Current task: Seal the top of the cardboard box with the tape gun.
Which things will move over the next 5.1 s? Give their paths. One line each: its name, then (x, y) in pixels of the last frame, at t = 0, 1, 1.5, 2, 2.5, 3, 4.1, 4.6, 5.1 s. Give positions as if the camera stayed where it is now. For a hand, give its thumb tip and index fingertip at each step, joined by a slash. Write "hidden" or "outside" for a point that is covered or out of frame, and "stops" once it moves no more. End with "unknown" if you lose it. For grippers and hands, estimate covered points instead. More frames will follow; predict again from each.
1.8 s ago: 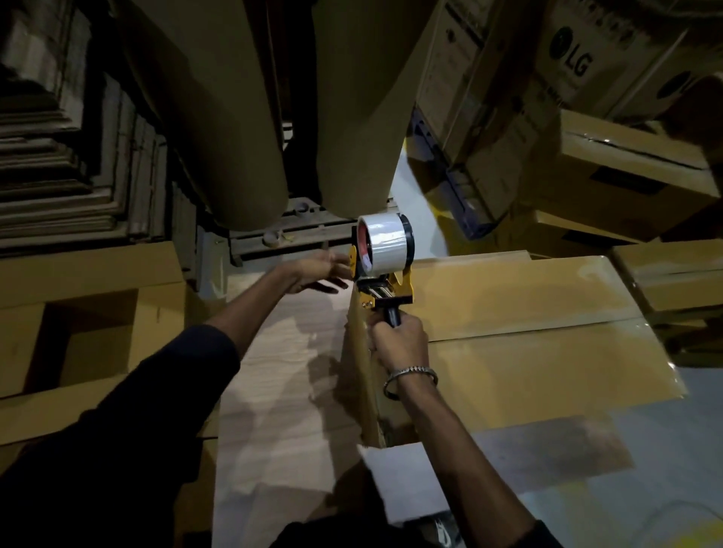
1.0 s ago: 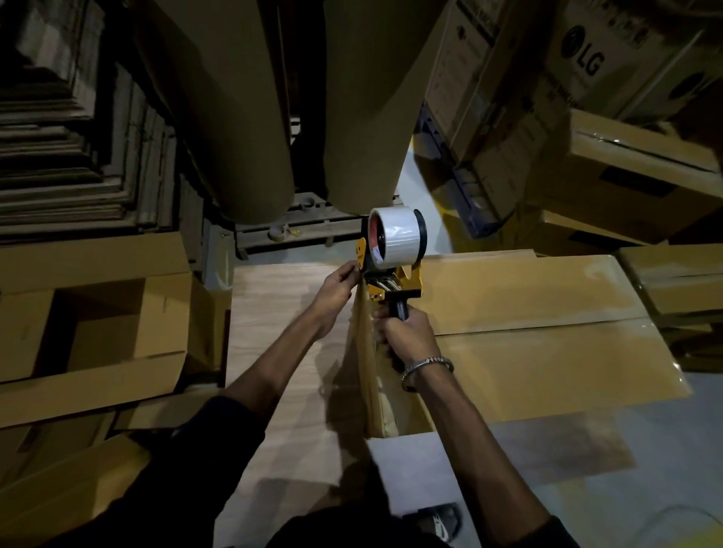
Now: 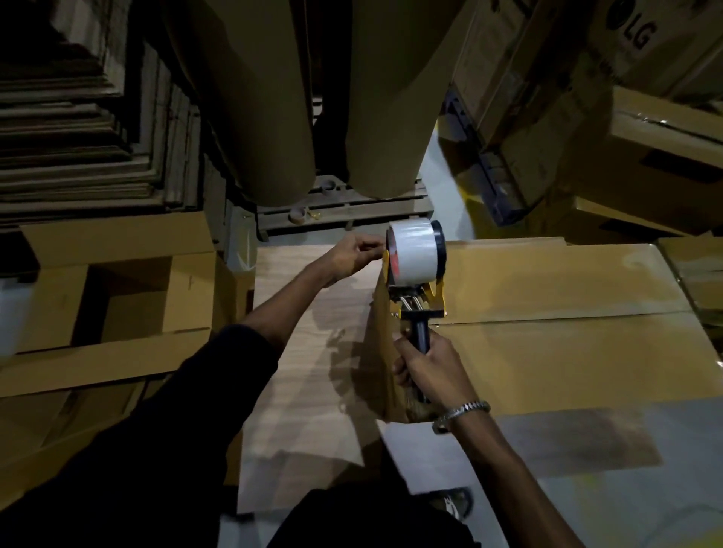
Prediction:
yellow and black tape gun: (416, 280) (433, 334) (434, 335) (443, 392) (447, 401) (461, 484) (449, 483) (509, 504) (560, 339)
taped cardboard box: (554, 325) (554, 325) (554, 325) (554, 325) (554, 325) (554, 325) (554, 325) (554, 325) (540, 335)
left hand: (388, 252)/(394, 248) (393, 259)/(405, 244) (390, 298)/(402, 271) (380, 317)/(407, 282) (390, 357)/(416, 330) (395, 366)/(414, 337) (409, 425)/(414, 335) (438, 367)/(411, 326) (418, 363)/(391, 340)
right hand: (394, 332)/(398, 346) (410, 395)/(415, 410) (412, 395)/(416, 410) (417, 453)/(419, 465) (415, 464)/(420, 474) outside outside outside (545, 407)/(556, 381)

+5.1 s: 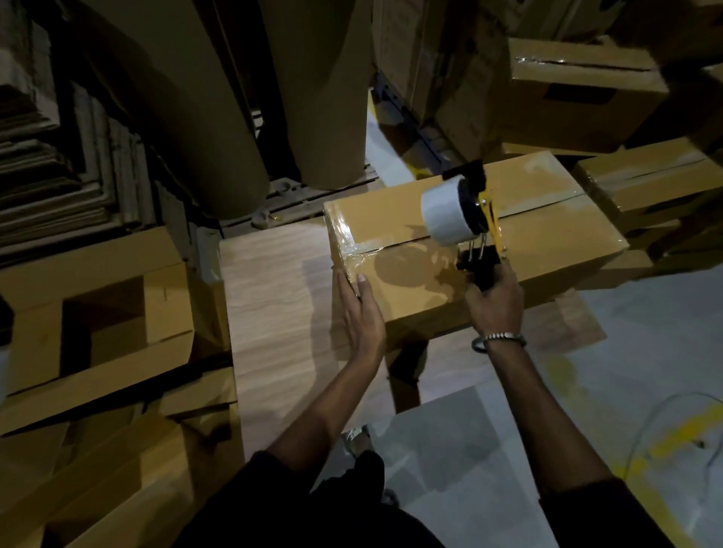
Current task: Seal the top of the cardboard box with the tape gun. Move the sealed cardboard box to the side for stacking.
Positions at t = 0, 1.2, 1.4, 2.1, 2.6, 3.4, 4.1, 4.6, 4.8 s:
yellow and black tape gun: (467, 226) (435, 240) (391, 224) (281, 303) (275, 295) (281, 302) stops
taped cardboard box: (474, 249) (480, 242) (470, 245) (470, 245) (470, 245) (462, 248) (454, 247) (467, 249) (470, 255)
left hand: (360, 276)/(339, 268) (342, 284)/(358, 289) (325, 316)/(327, 311) (209, 341)/(214, 336) (254, 284)/(257, 279) (395, 222)/(348, 211) (420, 224)/(356, 206) (417, 236)/(358, 238) (407, 254)/(374, 259)
right hand: (469, 285)/(476, 265) (457, 290)/(461, 268) (426, 275)/(426, 252) (284, 331)/(299, 321) (274, 299)/(284, 284) (474, 199)/(480, 176) (556, 182)/(568, 164) (582, 202)/(589, 213) (595, 204)/(602, 217)

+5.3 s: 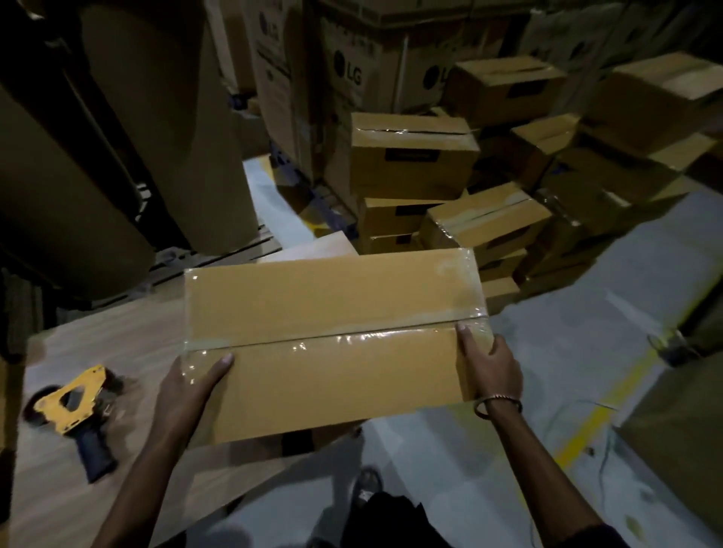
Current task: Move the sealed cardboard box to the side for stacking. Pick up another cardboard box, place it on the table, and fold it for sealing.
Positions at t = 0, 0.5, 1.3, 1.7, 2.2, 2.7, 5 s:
taped cardboard box: (337, 341) (508, 314) (488, 355) (460, 378) (482, 362) (468, 371) (468, 371)
left hand: (237, 354)/(212, 348) (451, 287)/(420, 260) (453, 324)/(436, 309) (432, 348)/(424, 337) (460, 359)/(456, 341) (494, 358)/(476, 347) outside
right hand: (466, 323)/(477, 346) (640, 338)/(634, 365) (548, 384)/(552, 389) (502, 407)/(507, 419) (514, 389)/(526, 399) (504, 359)/(509, 359) outside

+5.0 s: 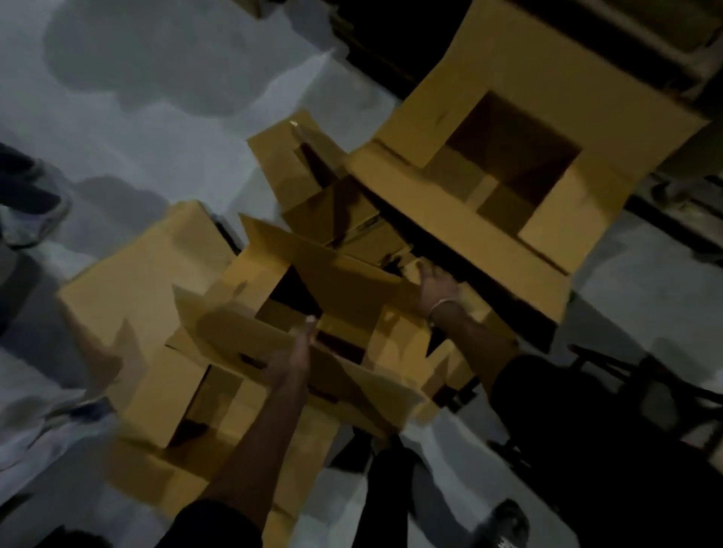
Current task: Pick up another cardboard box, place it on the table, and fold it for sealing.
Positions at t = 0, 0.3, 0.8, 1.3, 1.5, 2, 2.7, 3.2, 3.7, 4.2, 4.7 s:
cardboard box with black label: (316, 325) (311, 328) (283, 390) hidden hidden outside outside outside outside outside outside
left hand: (309, 328)/(295, 353) (281, 377)/(285, 376) (95, 546)/(132, 531) unknown
right hand: (404, 294)/(420, 269) (418, 301)/(417, 303) (546, 417)/(535, 394) unknown

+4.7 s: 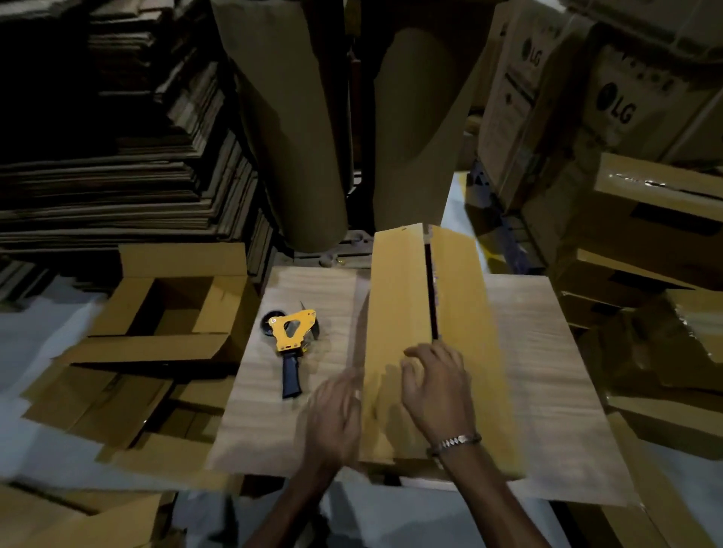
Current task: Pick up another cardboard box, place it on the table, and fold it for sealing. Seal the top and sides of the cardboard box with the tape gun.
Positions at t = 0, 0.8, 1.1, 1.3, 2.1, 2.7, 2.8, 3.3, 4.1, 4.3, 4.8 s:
yellow and black tape gun: (291, 336) (288, 328) (271, 310) (279, 290) (472, 337) (465, 311) (463, 302) (449, 267) (443, 224) stops
cardboard box with black label: (435, 345) (433, 360) stops
left hand: (354, 394)/(361, 372) (232, 394)/(238, 384) (243, 360)/(252, 359) (264, 316)/(286, 340) (409, 342)/(417, 336) (423, 291)/(434, 287) (419, 282)/(432, 271) (415, 245)/(434, 230) (418, 228)/(425, 222) (416, 232)/(426, 226) (417, 232)/(422, 236)
right hand: (407, 364)/(406, 357) (280, 366)/(302, 361) (284, 347)/(281, 353) (288, 344)/(287, 338) (476, 417)/(444, 387) (440, 354)/(438, 350) (435, 343)/(436, 339) (420, 309)/(425, 303) (421, 269)/(425, 262) stops

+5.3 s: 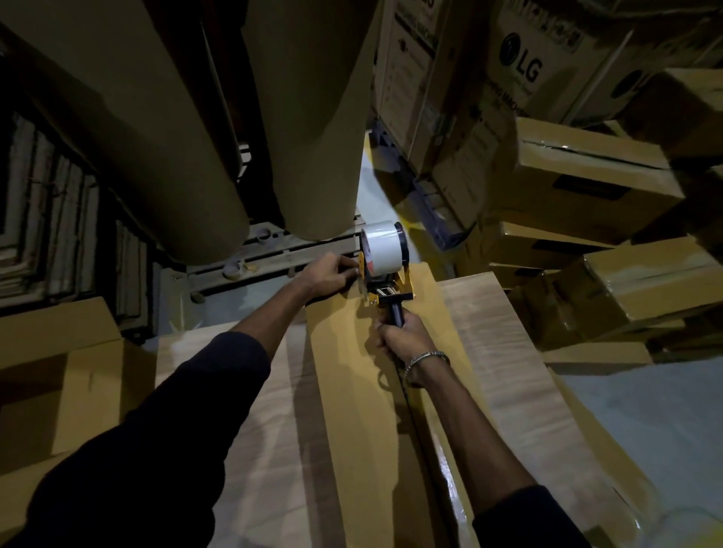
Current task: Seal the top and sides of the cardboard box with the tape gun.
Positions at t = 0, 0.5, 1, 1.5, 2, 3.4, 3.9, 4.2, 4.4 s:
yellow and black tape gun: (386, 269) (398, 304) (397, 319) (412, 344) (422, 386) (471, 524) (483, 547) outside outside
left hand: (359, 272)/(362, 280) (358, 292)/(367, 275) (366, 295)/(374, 276) (376, 329)/(383, 303) (380, 316)/(366, 280) (401, 395)/(407, 358) (413, 461)/(422, 416) (428, 493)/(430, 439) (441, 544)/(446, 481)
right hand: (378, 329)/(375, 323) (393, 372)/(385, 369) (393, 386)/(387, 386) (413, 422)/(399, 417) (416, 467)/(407, 462) outside outside outside outside

